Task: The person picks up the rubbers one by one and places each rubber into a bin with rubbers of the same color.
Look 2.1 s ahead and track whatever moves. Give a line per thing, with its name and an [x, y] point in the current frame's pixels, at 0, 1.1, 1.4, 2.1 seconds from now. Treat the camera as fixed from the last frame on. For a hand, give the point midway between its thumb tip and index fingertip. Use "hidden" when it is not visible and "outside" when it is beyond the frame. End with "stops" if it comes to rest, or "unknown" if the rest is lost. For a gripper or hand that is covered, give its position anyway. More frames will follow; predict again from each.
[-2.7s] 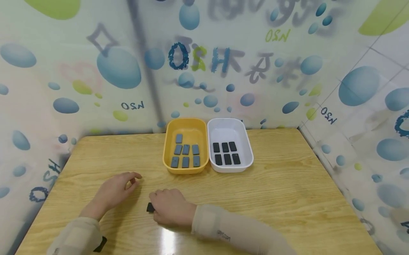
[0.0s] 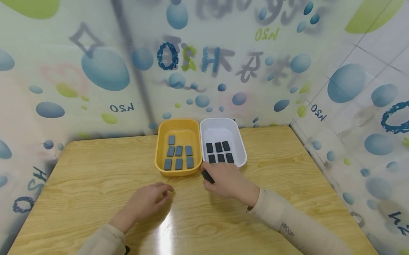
black rubber: [208, 176] [213, 136] [211, 131] [207, 133]
left hand: [169, 195] [177, 196] [179, 196] [180, 198]
right hand: [201, 178] [209, 138] [206, 134] [204, 138]

